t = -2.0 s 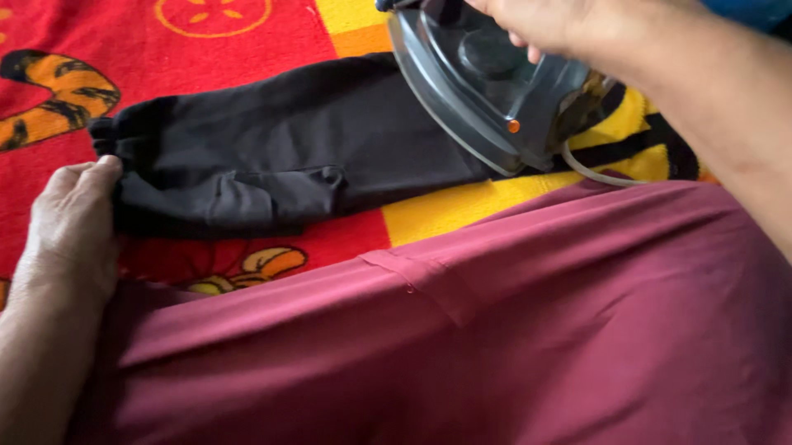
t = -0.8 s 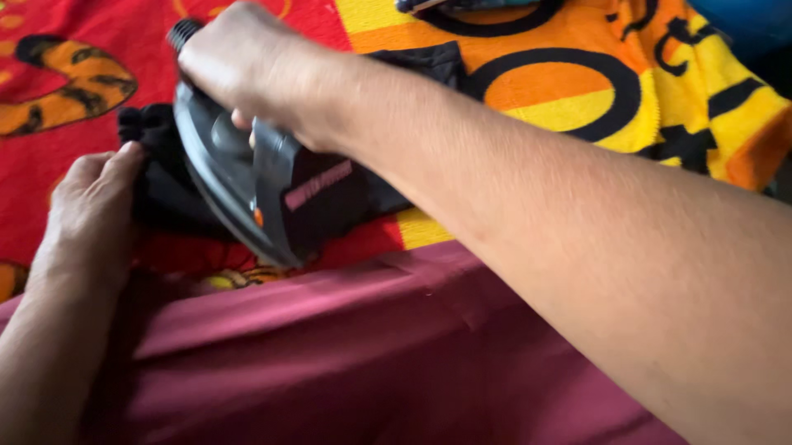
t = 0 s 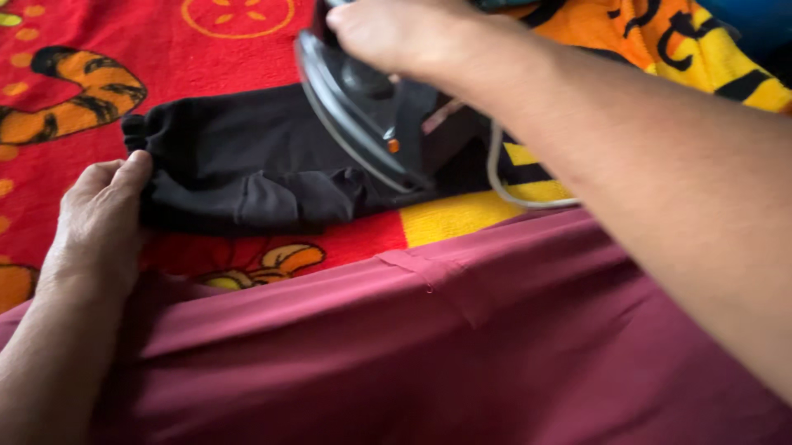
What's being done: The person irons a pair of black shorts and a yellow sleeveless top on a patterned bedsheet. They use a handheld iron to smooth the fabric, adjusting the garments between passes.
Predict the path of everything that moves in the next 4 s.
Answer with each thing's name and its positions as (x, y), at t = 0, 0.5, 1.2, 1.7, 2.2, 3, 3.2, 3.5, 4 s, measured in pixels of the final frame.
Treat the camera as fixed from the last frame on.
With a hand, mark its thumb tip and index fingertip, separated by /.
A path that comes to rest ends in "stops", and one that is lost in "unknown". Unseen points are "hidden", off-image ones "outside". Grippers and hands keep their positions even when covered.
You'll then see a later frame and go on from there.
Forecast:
dark grey electric iron: (386, 99) (434, 139) (408, 114) (536, 81) (329, 141) (250, 169) (253, 169) (249, 176) (278, 203)
black shorts: (297, 155) (299, 157) (301, 157) (326, 143) (218, 164) (350, 149) (348, 143) (350, 134) (363, 127)
right hand: (344, 24)/(360, 51) (397, 63)/(414, 83) (361, 30)/(384, 61) (533, 9)/(544, 41) (305, 44)/(314, 68) (201, 72)/(198, 88) (198, 88)/(175, 55) (196, 87)/(178, 49) (219, 138)/(186, 39)

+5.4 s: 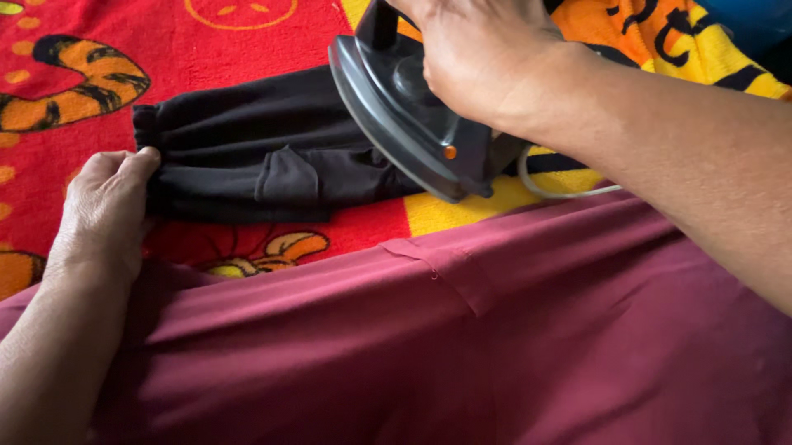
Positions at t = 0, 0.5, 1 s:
dark grey electric iron: (427, 101) (516, 94) (436, 101)
black shorts: (309, 142) (332, 139) (301, 149)
right hand: (439, 40)/(387, 6) (539, 71)/(537, 15) (395, 74)/(396, 22)

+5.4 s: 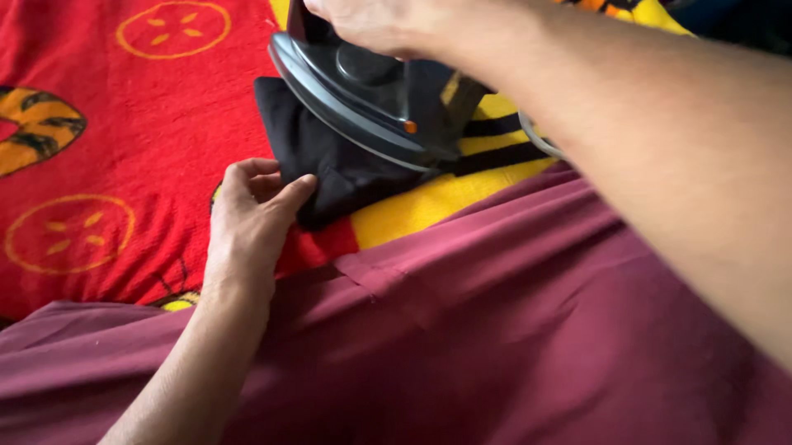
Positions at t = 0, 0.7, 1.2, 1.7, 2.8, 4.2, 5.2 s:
dark grey electric iron: (375, 84) (390, 106) (510, 79) (540, 79) (424, 81) hidden (368, 154)
black shorts: (340, 161) (330, 179) (352, 132) (347, 113) (301, 164) (309, 152) (285, 199)
left hand: (307, 183)/(275, 168) (307, 184)/(278, 172) (311, 178)/(292, 130) (385, 159)/(385, 120) (242, 167)/(247, 161) (245, 186)/(214, 180) (241, 194)/(206, 182)
right hand: (301, 0)/(322, 20) (337, 52)/(342, 11) outside/(485, 10) outside/(523, 0) outside/(453, 41) unknown

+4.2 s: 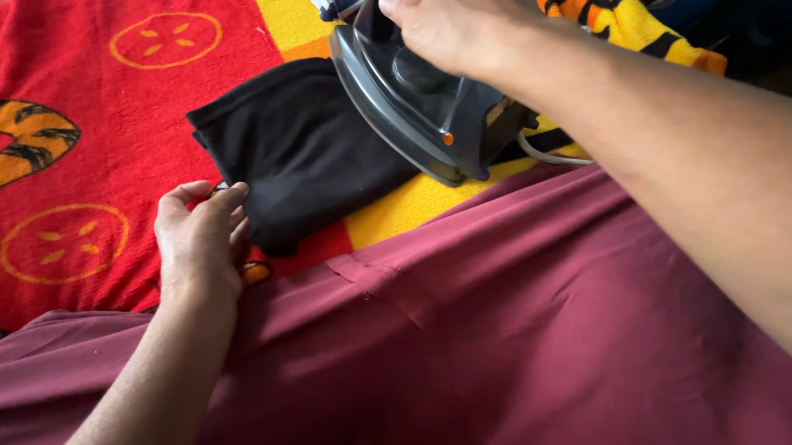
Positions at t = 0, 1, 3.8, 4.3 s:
dark grey electric iron: hidden (361, 148) hidden (481, 76)
black shorts: (303, 151) (280, 198) (262, 83) (249, 194)
left hand: (240, 186)/(209, 180) (236, 193)/(201, 183) (213, 25)/(246, 23) (213, 185)/(177, 160)

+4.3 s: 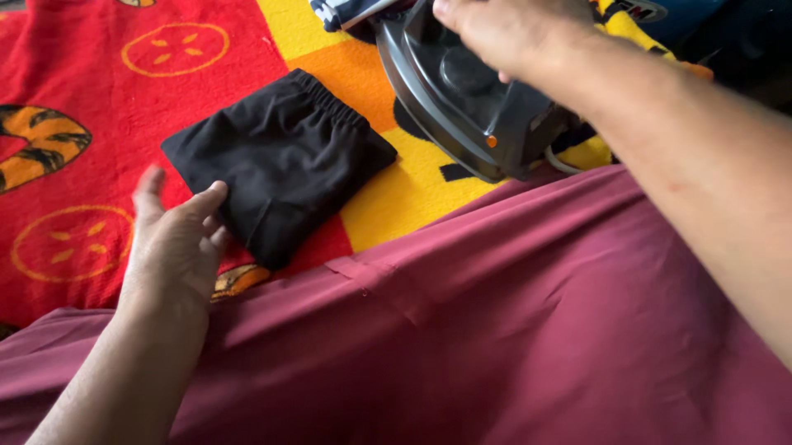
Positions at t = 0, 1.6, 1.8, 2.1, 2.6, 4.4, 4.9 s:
dark grey electric iron: (474, 87) (307, 126) (303, 137) (308, 131) (369, 120) (407, 98) (285, 97)
left hand: (215, 191)/(181, 167) (214, 198)/(191, 201) (211, 198)/(190, 202) (214, 196)/(192, 200) (214, 201)/(194, 202) (229, 204)/(201, 180) (230, 208)/(195, 178)
right hand: (440, 5)/(473, 28) (250, 73)/(253, 41) (253, 96)/(239, 48) (241, 84)/(238, 42) (319, 56)/(314, 24) (374, 18)/(396, 43) (271, 44)/(292, 51)

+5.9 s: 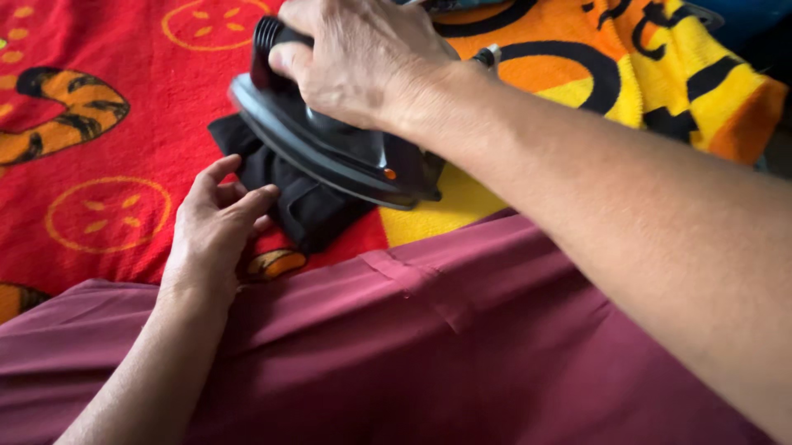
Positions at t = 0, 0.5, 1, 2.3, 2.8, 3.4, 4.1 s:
dark grey electric iron: (340, 124) (385, 124) (395, 135) (366, 122) (501, 92) (572, 75) (572, 75)
black shorts: (297, 185) (297, 185) (297, 185) (297, 185) (297, 185) (333, 132) outside
left hand: (273, 191)/(236, 160) (272, 192)/(234, 161) (274, 191)/(235, 159) (273, 192)/(235, 158) (270, 186)/(231, 155) (274, 175)/(276, 181) (217, 57)/(184, 35)
right hand: (276, 59)/(288, 30) (335, 74)/(338, 30) (345, 94)/(335, 42) (319, 48)/(330, 7) (474, 22)/(484, 1) (439, 116)/(452, 155) (344, 43)/outside

